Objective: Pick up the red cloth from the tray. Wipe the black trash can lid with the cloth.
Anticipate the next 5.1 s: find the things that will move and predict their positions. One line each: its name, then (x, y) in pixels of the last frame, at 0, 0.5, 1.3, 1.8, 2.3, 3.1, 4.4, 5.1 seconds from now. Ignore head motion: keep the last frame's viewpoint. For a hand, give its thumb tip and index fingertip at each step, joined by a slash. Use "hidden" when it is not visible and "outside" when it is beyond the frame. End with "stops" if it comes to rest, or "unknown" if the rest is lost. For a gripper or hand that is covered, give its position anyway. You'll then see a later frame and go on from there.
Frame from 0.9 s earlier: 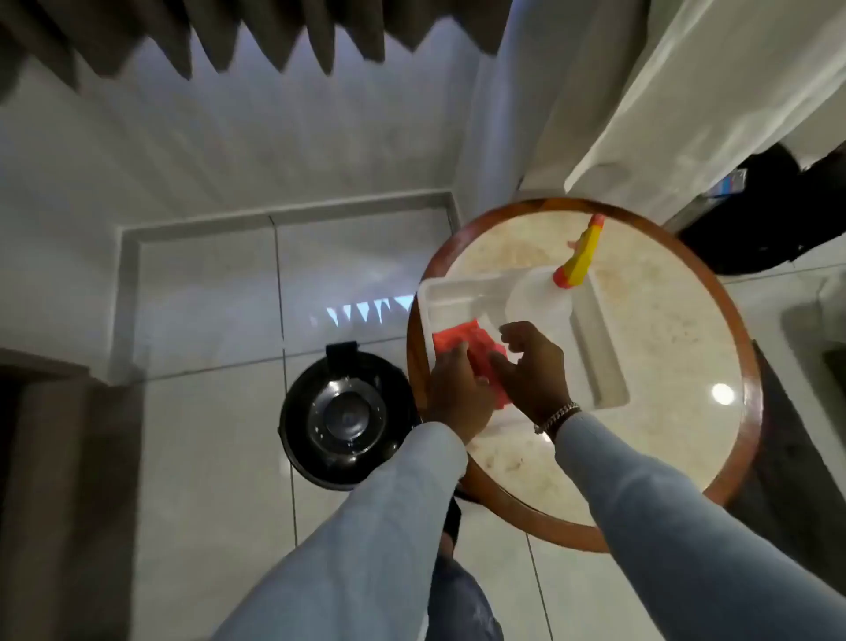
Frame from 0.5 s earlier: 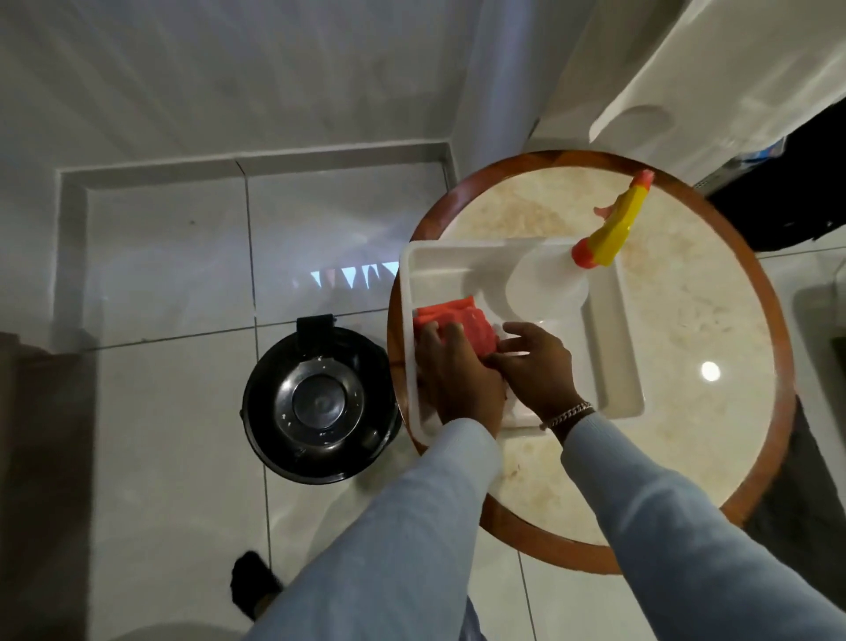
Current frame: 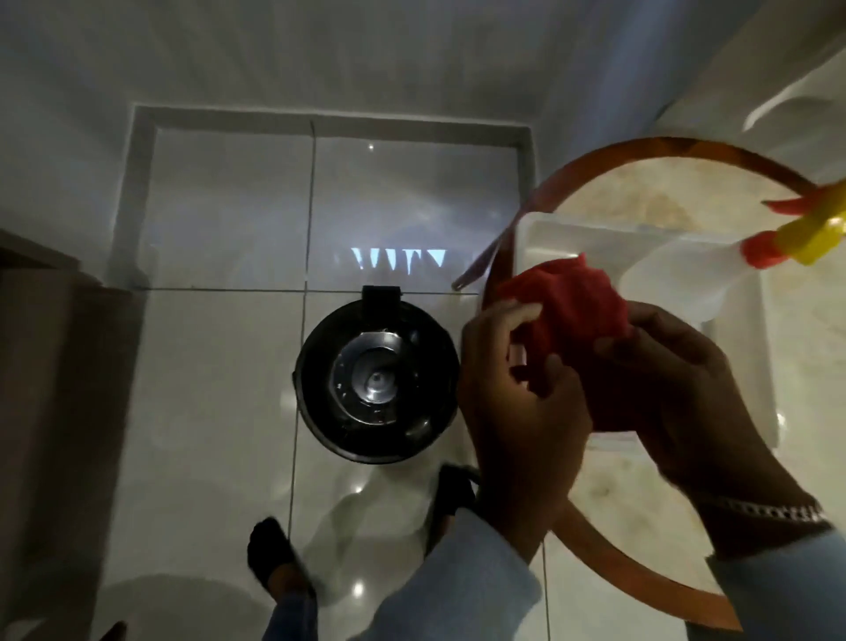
red cloth: (572, 330) (384, 364) (399, 337) (382, 312) (370, 308) (395, 323) (373, 368) (345, 395)
left hand: (550, 356)/(538, 305) (368, 372)/(357, 341) (343, 433)/(328, 339) (341, 429)/(327, 334) (339, 427)/(326, 333) (338, 428)/(327, 337) (388, 305)/(399, 276) (393, 315)/(406, 287)
right hand: (617, 346)/(588, 312) (389, 375)/(391, 351) (387, 344)/(397, 315) (375, 310)/(376, 287) (357, 326)/(354, 300) (384, 336)/(392, 308) (360, 399)/(363, 369) (329, 439)/(311, 410)

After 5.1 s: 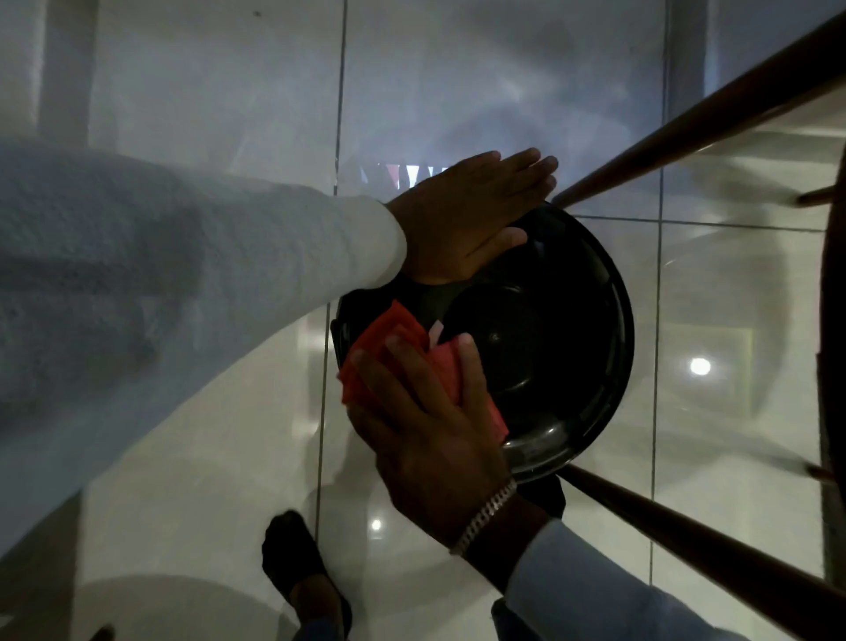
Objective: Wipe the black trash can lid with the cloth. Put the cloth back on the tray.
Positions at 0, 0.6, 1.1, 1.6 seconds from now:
red cloth: (416, 373) (557, 412) (578, 367) (658, 198)
right hand: (389, 447)/(360, 398) (520, 398)/(573, 383) unknown

